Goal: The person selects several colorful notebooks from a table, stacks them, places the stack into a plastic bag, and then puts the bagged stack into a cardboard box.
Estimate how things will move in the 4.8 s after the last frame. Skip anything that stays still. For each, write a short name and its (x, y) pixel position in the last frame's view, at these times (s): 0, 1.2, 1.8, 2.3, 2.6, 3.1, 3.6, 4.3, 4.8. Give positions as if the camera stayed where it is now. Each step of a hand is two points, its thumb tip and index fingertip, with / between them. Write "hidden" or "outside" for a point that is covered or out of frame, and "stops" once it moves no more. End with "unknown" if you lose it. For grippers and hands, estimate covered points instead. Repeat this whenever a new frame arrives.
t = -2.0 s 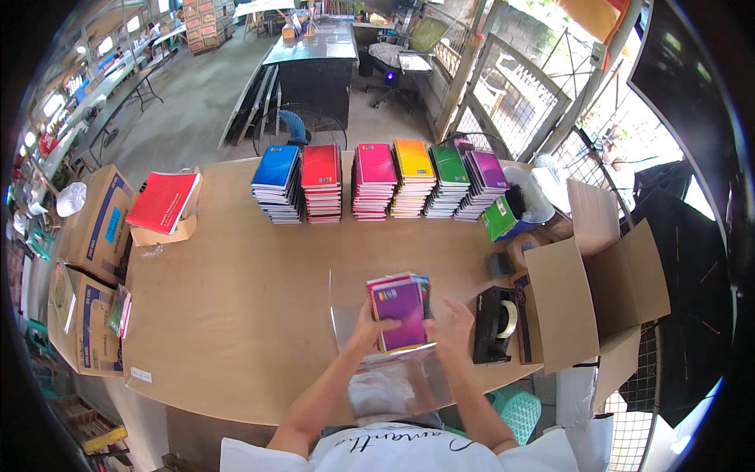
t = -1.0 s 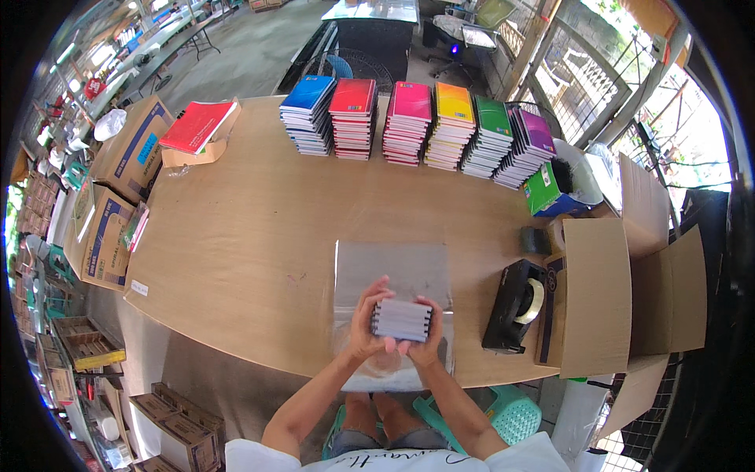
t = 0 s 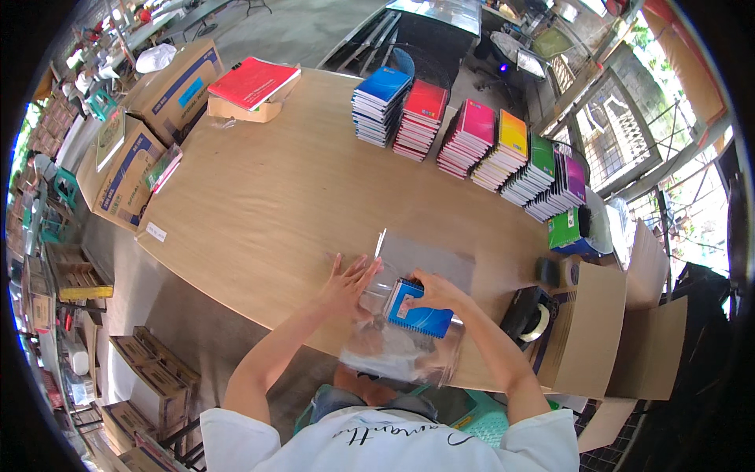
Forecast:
left hand: (369, 319)/(378, 260) (392, 350)/(381, 341) (396, 339)/(393, 331) (414, 353)/(432, 326) (413, 356)/(431, 327) (407, 363)/(425, 337) (410, 355)/(421, 325) (418, 353)/(423, 315) (422, 333)/(413, 301)
right hand: (403, 309)/(411, 281) (423, 357)/(426, 348) (420, 364)/(434, 343) (451, 305)/(450, 306) (432, 270)/(437, 276) (424, 269)/(428, 272) (439, 268)/(443, 261) (419, 310)/(414, 306) (414, 315)/(410, 311)

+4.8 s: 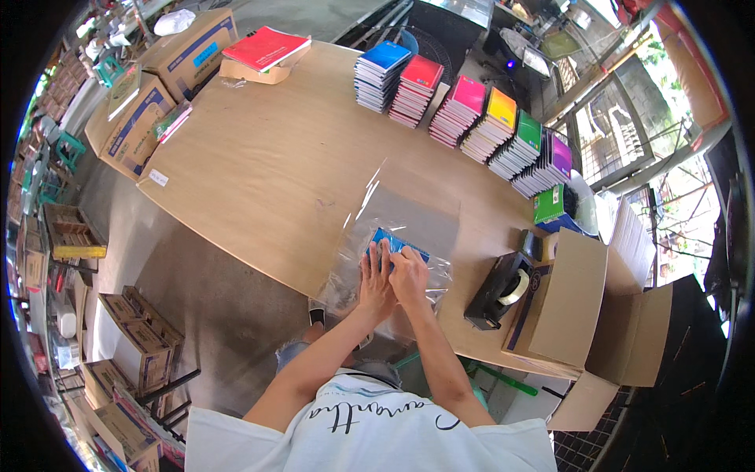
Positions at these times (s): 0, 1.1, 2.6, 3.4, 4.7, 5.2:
stack of colorful spiral notebooks: (395, 251) (395, 260) (400, 260) (412, 276) (415, 269) (425, 275)
clear plastic wrapper: (392, 265) (390, 269) (396, 265) (402, 281) (416, 269) (425, 275)
left hand: (402, 287)/(396, 252) (375, 276)/(386, 260) (373, 297)/(373, 287) (368, 288)/(383, 264) (410, 276)/(417, 247) (412, 280)/(414, 275)
right hand: (396, 264)/(392, 260) (451, 294)/(459, 284) (404, 256)/(424, 220) (439, 304)/(435, 284) (425, 272)/(430, 258) (505, 318)/(508, 319)

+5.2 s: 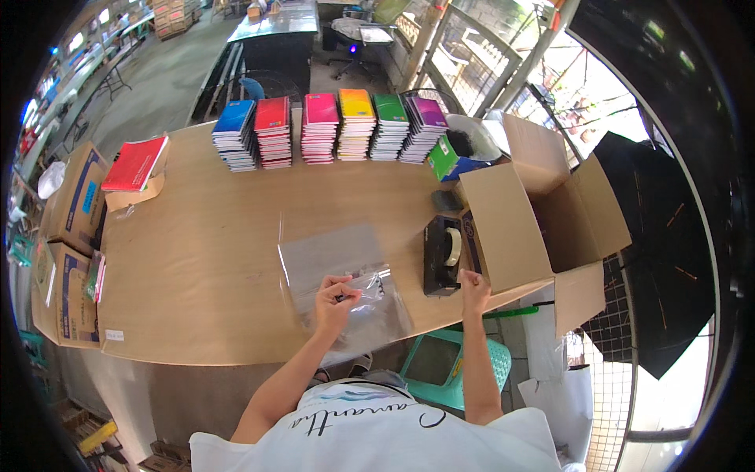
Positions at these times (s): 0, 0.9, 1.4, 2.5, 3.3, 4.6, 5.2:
left hand: (359, 297)/(358, 293) (353, 300)/(346, 274) (353, 316)/(338, 275) (353, 315)/(328, 284) (336, 323)/(359, 300) (369, 295)/(357, 271) (369, 295)/(368, 294)
right hand: (459, 276)/(462, 274) (363, 303)/(366, 313) (361, 310)/(376, 277) (385, 319)/(409, 259) (391, 293)/(386, 287) (376, 280)/(375, 261) (460, 273)/(461, 276)

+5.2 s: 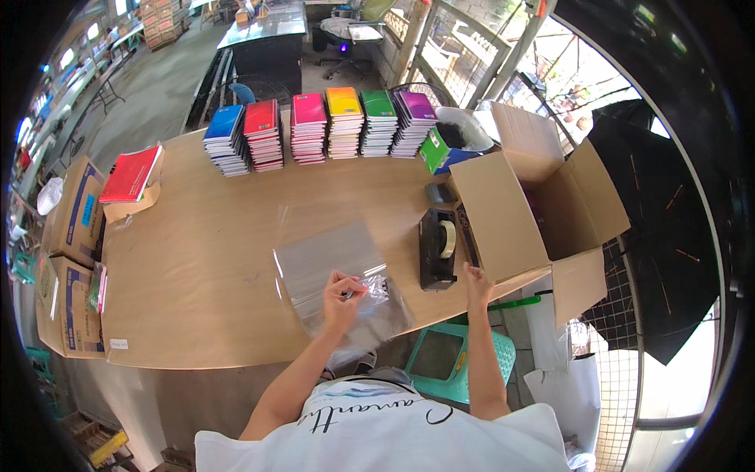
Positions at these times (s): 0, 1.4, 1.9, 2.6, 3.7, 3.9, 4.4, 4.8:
stack of colorful spiral notebooks: (368, 290) (373, 295) (369, 301) (422, 320) (514, 254) hidden hidden hidden
clear plastic wrapper: (368, 290) (373, 295) (369, 301) (422, 320) (514, 254) hidden hidden hidden
left hand: (365, 291)/(364, 290) (367, 295)/(360, 287) (366, 315)/(374, 287) (343, 319)/(328, 284) (334, 321)/(320, 276) (342, 316)/(337, 277) (330, 307)/(335, 277) (224, 126)/(210, 124)
right hand: (458, 266)/(459, 269) (379, 296)/(386, 308) (382, 309)/(385, 322) (429, 330)/(448, 299) (521, 252)/(516, 236) (535, 236)/(546, 228) (377, 269)/(367, 251) (285, 244)/(285, 226)

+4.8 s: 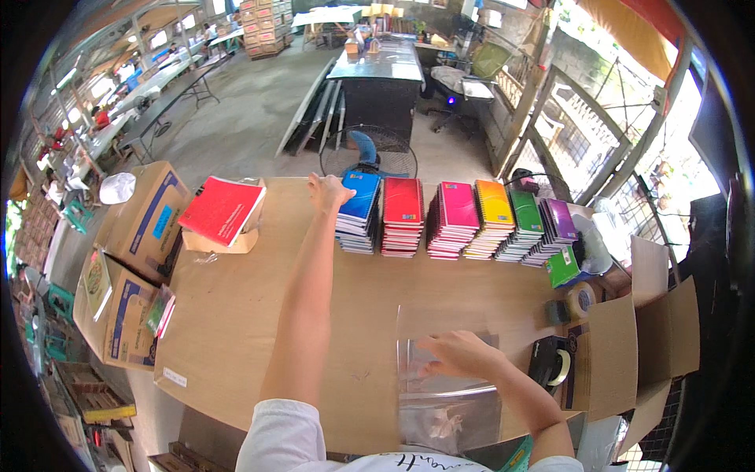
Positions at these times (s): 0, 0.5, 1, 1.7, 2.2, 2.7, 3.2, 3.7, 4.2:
stack of colorful spiral notebooks: (359, 194) (354, 194) (382, 207) (462, 338) (462, 307) (479, 332) (441, 318) (453, 336) (418, 326)
yellow spiral notebooks: (494, 202) (494, 202) (495, 203) (455, 335) (456, 308) (466, 349) hidden hidden hidden
green spiral notebooks: (526, 210) (526, 210) (526, 210) (526, 210) (525, 210) (480, 326) (436, 313) (463, 343) (397, 291)
pink spiral notebook: (459, 204) (459, 204) (459, 204) (459, 204) (459, 204) (459, 204) (461, 206) (446, 335) (412, 325)
left hand: (349, 190)/(332, 183) (339, 194)/(325, 188) (368, 208)/(356, 192) (434, 317)/(454, 312) (451, 315)/(453, 301) (455, 317)/(470, 311) (434, 319)/(434, 309) (426, 320)/(442, 318) (404, 322)/(410, 318)
right hand: (424, 372)/(423, 348) (417, 270)/(429, 257) (503, 208)/(507, 204) (449, 311)/(433, 300) (530, 215)/(539, 213) (479, 314)/(461, 301) (472, 230)/(463, 214) (466, 317)/(459, 321) (410, 219)/(403, 203)

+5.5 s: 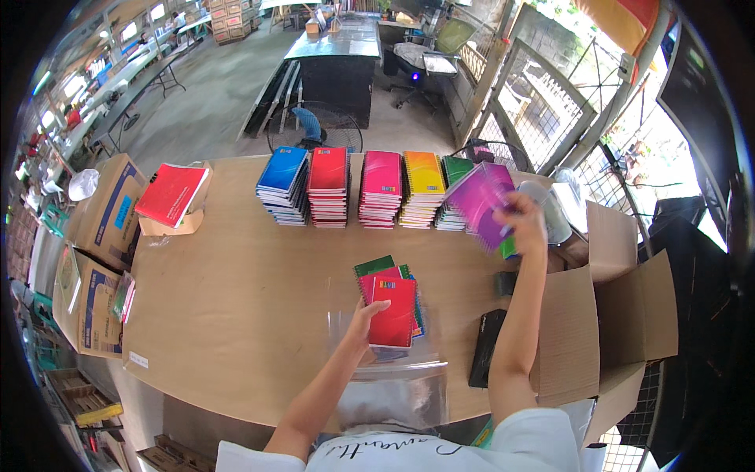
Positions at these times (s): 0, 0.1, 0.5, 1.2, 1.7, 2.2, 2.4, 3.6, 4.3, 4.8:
stack of colorful spiral notebooks: (390, 307) (386, 309) (395, 353) (399, 371) (401, 383) (403, 371) (409, 375) (392, 368) stops
purple spiral notebooks: (484, 205) (426, 268) (392, 359) hidden hidden hidden hidden hidden hidden hidden
left hand: (386, 301)/(384, 288) (378, 304)/(379, 293) (391, 367)/(397, 344) (402, 399)/(381, 346) (397, 406)/(380, 353) (396, 394)/(383, 355) (365, 393)/(340, 347) (376, 425)/(376, 413) (382, 403)/(369, 398) (379, 393)/(382, 383)
right hand: (494, 216)/(501, 200) (447, 277)/(449, 255) (404, 339)/(412, 303) (391, 402)/(415, 350) (403, 408)/(418, 358) (402, 388)/(422, 357) (403, 376)/(410, 345) (407, 404)/(412, 385) (414, 440)/(412, 429) (424, 395)/(426, 385)

